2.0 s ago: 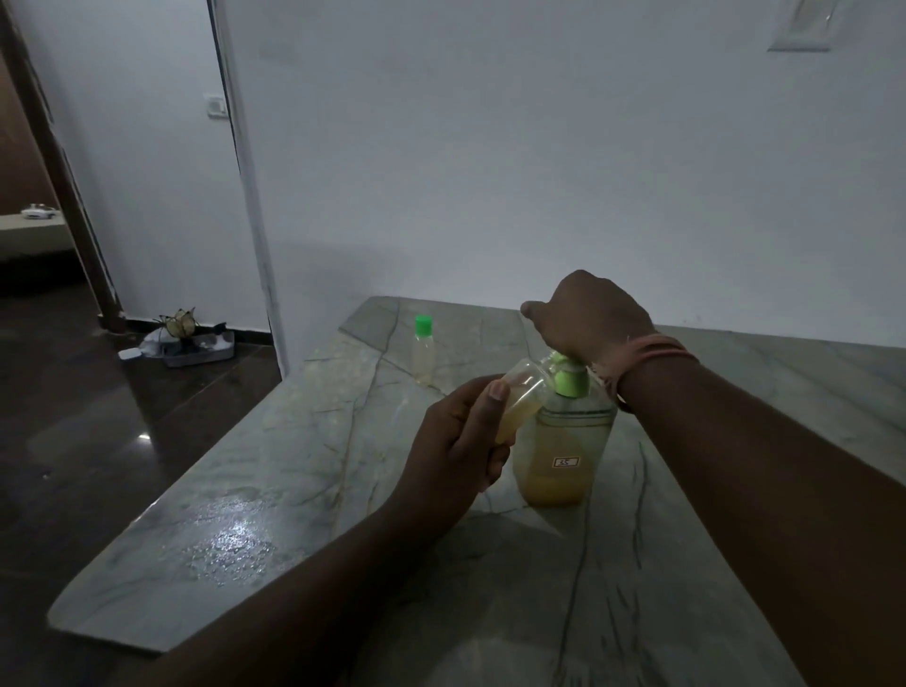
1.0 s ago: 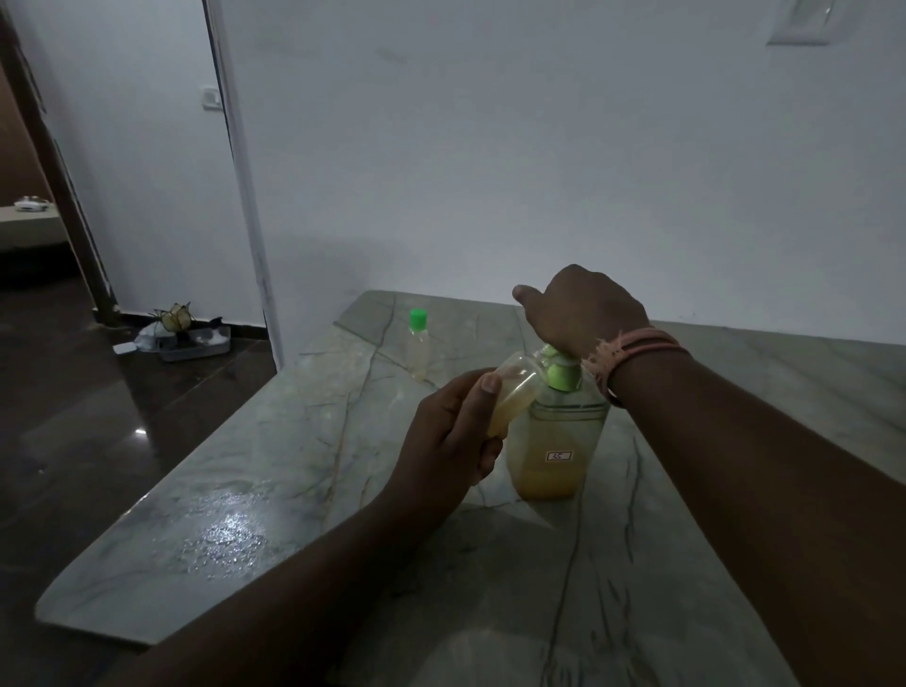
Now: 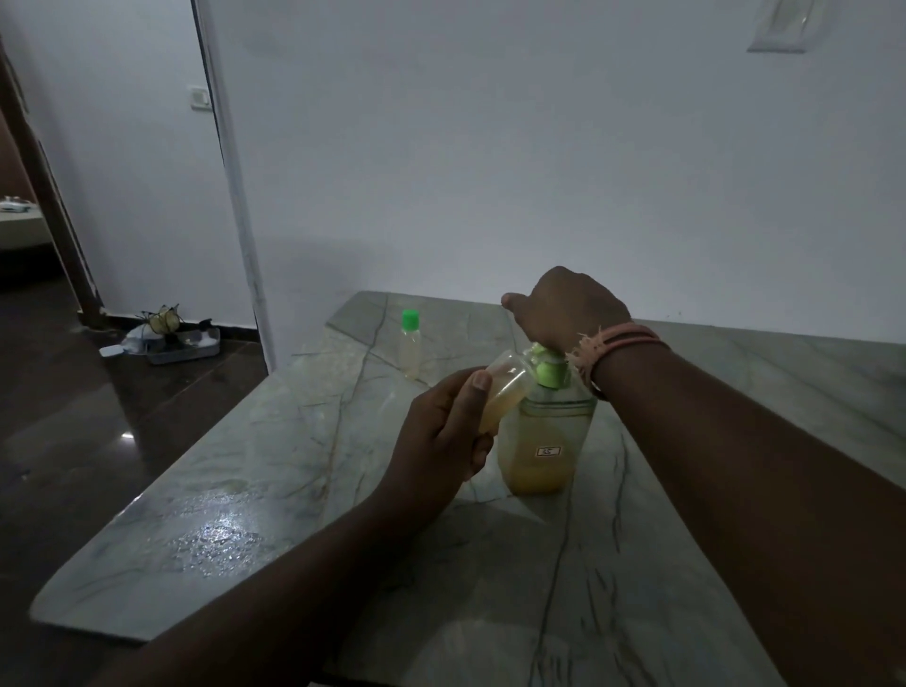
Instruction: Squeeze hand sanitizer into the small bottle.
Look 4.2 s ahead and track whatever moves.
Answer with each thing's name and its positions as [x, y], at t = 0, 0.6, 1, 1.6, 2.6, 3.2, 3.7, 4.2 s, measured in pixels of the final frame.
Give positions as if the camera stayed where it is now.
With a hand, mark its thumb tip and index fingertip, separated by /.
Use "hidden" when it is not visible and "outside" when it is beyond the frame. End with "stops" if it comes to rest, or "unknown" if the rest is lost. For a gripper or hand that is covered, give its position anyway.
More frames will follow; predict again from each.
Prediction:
right hand: [508, 292]/[538, 318] [506, 297]/[535, 322] [511, 290]/[538, 318] [506, 292]/[536, 316] [525, 278]/[539, 312] [518, 278]/[538, 318] [519, 275]/[535, 315] [513, 271]/[529, 319]

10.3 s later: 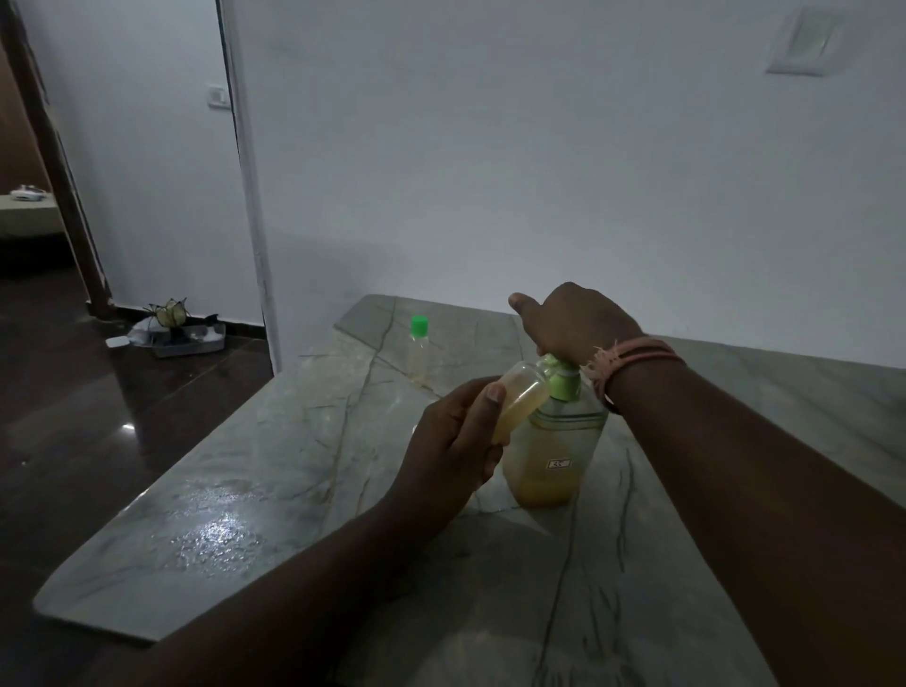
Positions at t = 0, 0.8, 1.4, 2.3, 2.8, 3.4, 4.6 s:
left hand: [502, 389]/[522, 388] [502, 389]/[526, 385] [492, 383]/[522, 389] [478, 377]/[517, 383] [480, 379]/[517, 384] [485, 381]/[516, 388] [488, 382]/[520, 390]
right hand: [516, 292]/[541, 333] [512, 287]/[539, 331] [521, 294]/[540, 333] [512, 303]/[543, 328] [517, 302]/[543, 337] [523, 308]/[550, 326] [531, 317]/[548, 342]

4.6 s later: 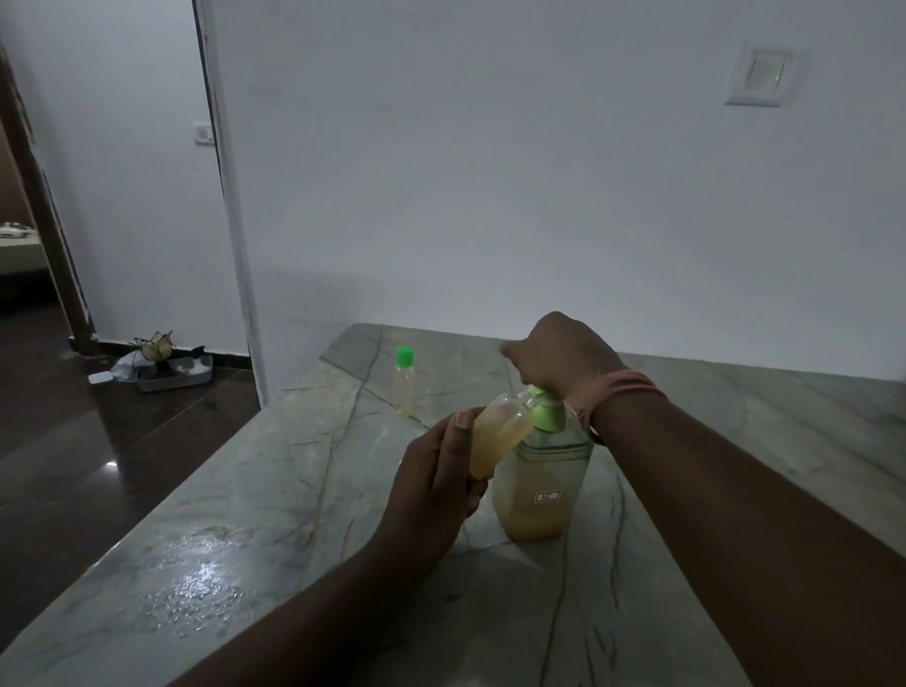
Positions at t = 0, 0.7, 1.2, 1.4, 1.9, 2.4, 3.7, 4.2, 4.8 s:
right hand: [512, 345]/[530, 370] [509, 343]/[527, 367] [508, 343]/[524, 372] [506, 342]/[527, 366] [510, 338]/[529, 364] [505, 340]/[525, 369] [510, 342]/[524, 374] [501, 330]/[524, 365] [505, 333]/[523, 370]

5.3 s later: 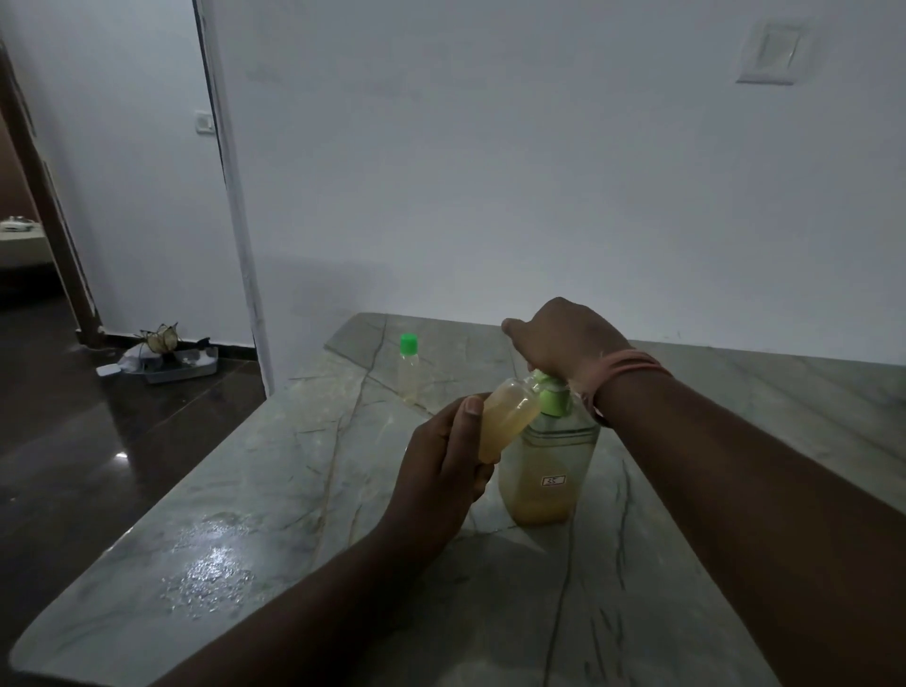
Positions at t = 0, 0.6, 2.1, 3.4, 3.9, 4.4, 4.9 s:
left hand: [477, 400]/[507, 408] [477, 400]/[508, 407] [511, 423]/[518, 395] stops
right hand: [512, 322]/[530, 358] [509, 316]/[535, 347] [534, 318]/[531, 350] [519, 317]/[528, 358] stops

